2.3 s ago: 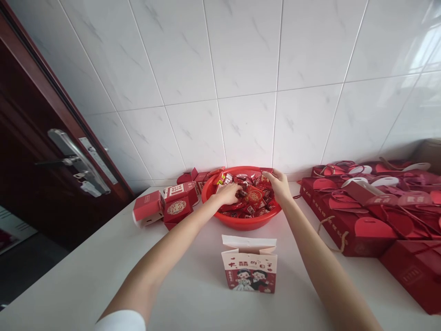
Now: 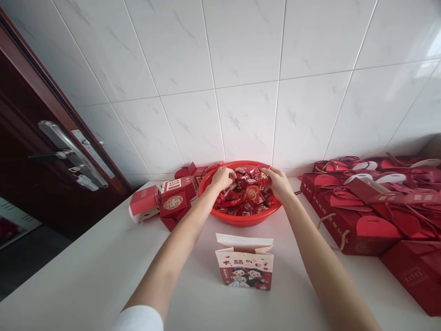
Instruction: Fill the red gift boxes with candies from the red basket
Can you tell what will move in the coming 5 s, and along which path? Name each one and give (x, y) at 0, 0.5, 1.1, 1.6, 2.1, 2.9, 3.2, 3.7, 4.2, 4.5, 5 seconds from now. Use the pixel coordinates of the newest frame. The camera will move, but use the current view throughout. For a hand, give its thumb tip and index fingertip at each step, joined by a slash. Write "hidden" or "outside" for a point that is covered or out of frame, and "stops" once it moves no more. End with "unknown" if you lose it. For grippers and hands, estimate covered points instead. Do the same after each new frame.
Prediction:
left hand: (228, 180)/(236, 178) (245, 201)/(242, 196) (251, 206)/(255, 203) (252, 177)/(252, 174) (255, 205)/(256, 206) (254, 211)/(263, 196) (255, 211)/(254, 208) (255, 219)/(258, 216) (254, 222)/(257, 217) (252, 213)/(257, 206) (245, 177)/(246, 174)

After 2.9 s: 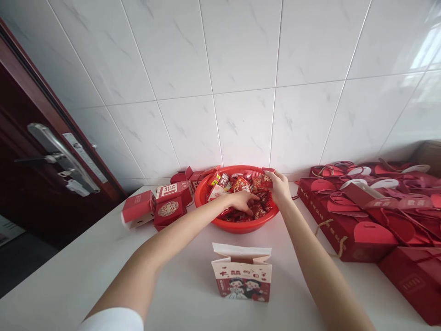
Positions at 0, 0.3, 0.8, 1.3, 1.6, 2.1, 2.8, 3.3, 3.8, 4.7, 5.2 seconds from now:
handful of red wrapped candies: (267, 180) (266, 180) (266, 181) (266, 180) (266, 180) (267, 179) (266, 179) (261, 180) (258, 183) (258, 182) (261, 179)
left hand: (252, 217)/(260, 201) (253, 217)/(252, 214) (253, 225)/(256, 222) (252, 229)/(254, 223) (249, 219)/(255, 212) (242, 182)/(243, 178) (250, 181)/(242, 185) (249, 175)/(246, 173) (248, 174)/(246, 169) (249, 177)/(246, 173) (248, 218)/(249, 210)
right hand: (264, 171)/(266, 173) (264, 171)/(265, 173) (264, 171)/(264, 173) (264, 171)/(265, 172) (264, 171)/(265, 172) (264, 171)/(263, 171) (262, 171)/(263, 172) (255, 174)/(258, 177) (251, 178)/(253, 179) (253, 177)/(254, 177) (260, 172)/(260, 173)

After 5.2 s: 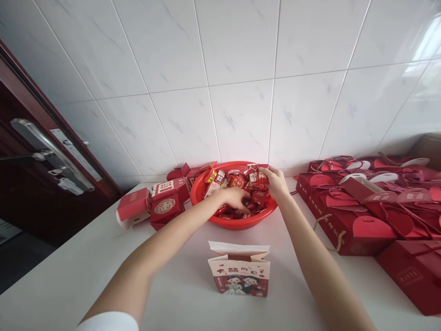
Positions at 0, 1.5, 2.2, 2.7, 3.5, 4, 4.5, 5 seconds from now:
left hand: (247, 215)/(248, 206) (242, 191)/(251, 186) (235, 185)/(245, 174) (236, 219)/(252, 214) (232, 201)/(240, 197) (231, 193)/(238, 181) (238, 187)/(241, 176) (245, 181)/(244, 170)
right hand: (258, 168)/(258, 169) (263, 166)/(263, 166) (261, 167)/(262, 167) (262, 167)/(261, 167) (261, 167)/(261, 167) (256, 170)/(257, 171) (254, 171)/(256, 173) (251, 172)/(252, 174)

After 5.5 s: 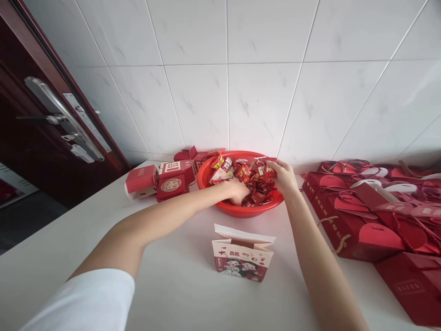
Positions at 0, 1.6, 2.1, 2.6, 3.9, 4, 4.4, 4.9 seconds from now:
handful of red wrapped candies: (267, 169) (268, 167) (267, 167) (263, 171) (265, 169) (267, 167) (268, 167) (282, 186)
left hand: (238, 208)/(243, 204) (248, 191)/(247, 180) (251, 181)/(248, 179) (249, 178)/(246, 174) (245, 192)/(243, 191) unknown
right hand: (265, 161)/(267, 163) (269, 159)/(270, 161) (268, 160)/(268, 161) (261, 162)/(262, 163) (265, 160)/(266, 162) (267, 159)/(267, 162) (276, 159)/(271, 158) (290, 182)/(280, 176)

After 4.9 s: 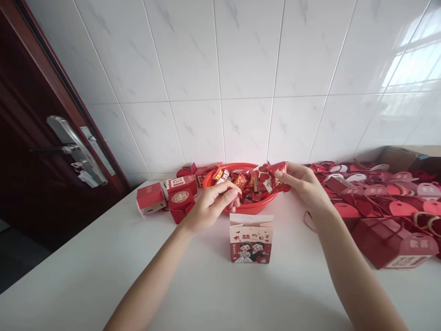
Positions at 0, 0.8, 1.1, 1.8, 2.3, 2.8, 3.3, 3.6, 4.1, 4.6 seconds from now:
handful of red wrapped candies: (271, 177) (263, 182) (258, 181) (254, 179) (256, 178) (255, 178) (252, 186) (254, 183) (247, 185) (246, 190)
left hand: (239, 191)/(238, 202) (229, 181)/(225, 192) (242, 181)/(236, 187) (246, 193)/(243, 195) (253, 195)/(251, 197) (244, 181)/(239, 185) (241, 181)/(241, 184) (239, 179)/(236, 184) (236, 177)/(232, 183) (235, 178)/(233, 183)
right hand: (275, 172)/(269, 172) (263, 175)/(262, 177) (257, 176)/(259, 181) (251, 175)/(253, 179) (253, 173)/(253, 175) (252, 173)/(252, 176) (248, 191)/(258, 191) (252, 190)/(258, 189) (248, 191)/(249, 192) (246, 201)/(249, 198)

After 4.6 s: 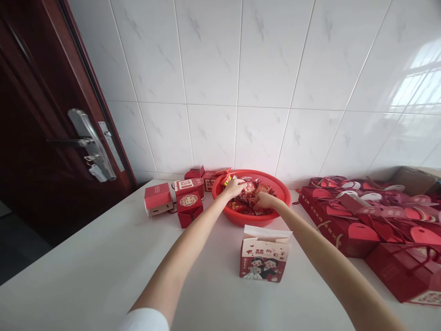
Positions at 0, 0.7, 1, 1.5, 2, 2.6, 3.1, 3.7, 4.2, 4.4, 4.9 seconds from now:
handful of red wrapped candies: (256, 199) (265, 188) (271, 186) (293, 184) (292, 189) (289, 199) (278, 210) (272, 221) (274, 226) (276, 215) (269, 227)
small red wrapped candy: hidden hidden (251, 183) (257, 209) (264, 225) hidden hidden hidden hidden hidden hidden
left hand: (246, 185)/(243, 190) (255, 181)/(253, 186) (258, 175)/(256, 184) (263, 216)/(269, 216) (270, 231)/(276, 219) (269, 233)/(273, 226) (272, 247)/(276, 218) (270, 253)/(271, 226) (269, 252)/(271, 222) stops
right hand: (256, 209)/(259, 207) (267, 181)/(268, 183) (273, 179)/(270, 180) (301, 175)/(297, 175) (297, 181)/(292, 180) (291, 192)/(284, 189) (282, 210)/(274, 209) (271, 227)/(263, 226) (269, 232)/(266, 229) (271, 221)/(268, 222) (269, 226)/(263, 226)

